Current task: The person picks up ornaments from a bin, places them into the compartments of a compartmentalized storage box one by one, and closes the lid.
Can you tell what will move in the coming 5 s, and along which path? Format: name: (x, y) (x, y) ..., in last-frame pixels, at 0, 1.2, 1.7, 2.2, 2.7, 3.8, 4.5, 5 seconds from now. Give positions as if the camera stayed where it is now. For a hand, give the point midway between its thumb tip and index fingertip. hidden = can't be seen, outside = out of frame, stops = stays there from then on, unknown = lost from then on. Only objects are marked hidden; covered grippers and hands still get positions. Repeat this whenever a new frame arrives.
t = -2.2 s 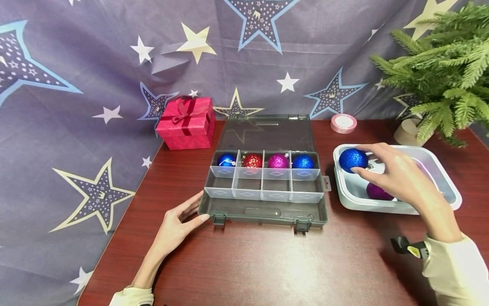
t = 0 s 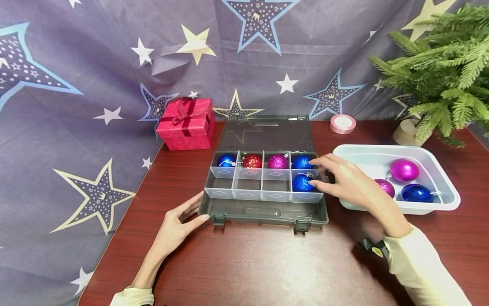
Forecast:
smooth magenta ornament: (404, 170) (404, 170) (404, 170) (401, 170) (395, 169) (369, 165) (348, 161) (322, 166)
right hand: (304, 173) (381, 166) (391, 165) (395, 168) (388, 167) (363, 164) (345, 162) (317, 165)

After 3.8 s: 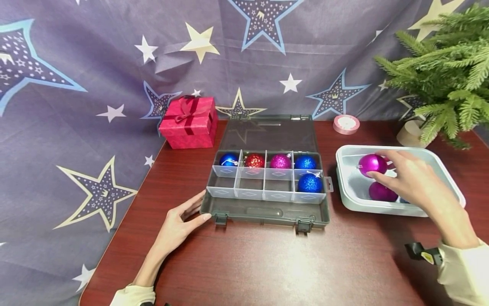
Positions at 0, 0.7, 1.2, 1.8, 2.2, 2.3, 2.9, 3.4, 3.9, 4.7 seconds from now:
smooth magenta ornament: (373, 166) (352, 162) (326, 166) (294, 170) (285, 173) (282, 175) (278, 183) stops
right hand: (366, 165) (349, 163) (320, 166) (287, 169) (278, 171) (278, 172) (294, 173) (325, 171) (361, 173) (374, 185)

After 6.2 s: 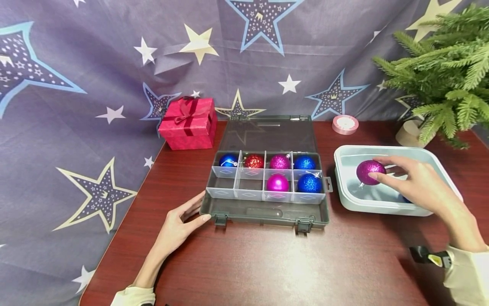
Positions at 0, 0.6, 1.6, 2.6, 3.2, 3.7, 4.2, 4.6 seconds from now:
magenta glitter ornament: (371, 172) (358, 163) (313, 162) (273, 165) (261, 169) (252, 182) stops
right hand: (367, 169) (356, 160) (310, 159) (268, 161) (257, 165) (261, 167) (279, 164) (302, 162)

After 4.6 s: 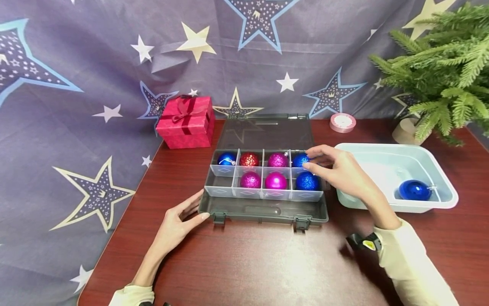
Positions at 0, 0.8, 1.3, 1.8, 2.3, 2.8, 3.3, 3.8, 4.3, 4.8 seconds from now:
shiny dark blue ornament: (414, 190) (414, 190) (414, 190) (414, 190) (414, 190) (411, 191) (401, 186) (393, 182) (376, 172) (357, 164)
right hand: (300, 160) (344, 165) (374, 170) (403, 171) (414, 177) (413, 181) unknown

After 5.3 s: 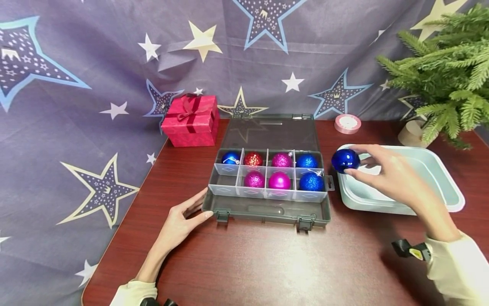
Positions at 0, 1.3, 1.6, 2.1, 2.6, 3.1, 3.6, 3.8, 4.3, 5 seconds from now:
shiny dark blue ornament: (345, 161) (284, 162) (274, 163) (255, 165) (240, 167) (230, 168) (225, 170) (225, 171) (227, 179) (227, 179)
right hand: (344, 161) (280, 162) (270, 163) (251, 165) (237, 165) (226, 167) (221, 168) (220, 169) (227, 167) (263, 150)

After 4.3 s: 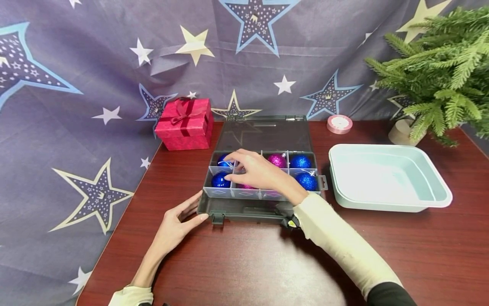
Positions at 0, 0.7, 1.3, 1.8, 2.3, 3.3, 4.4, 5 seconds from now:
left hand: (201, 203) (201, 202) (195, 169) (196, 130) (203, 120) (210, 125) (211, 124) (207, 119)
right hand: (221, 170) (256, 151) (293, 124) (308, 113) (309, 112) (300, 119) (303, 118) (305, 112)

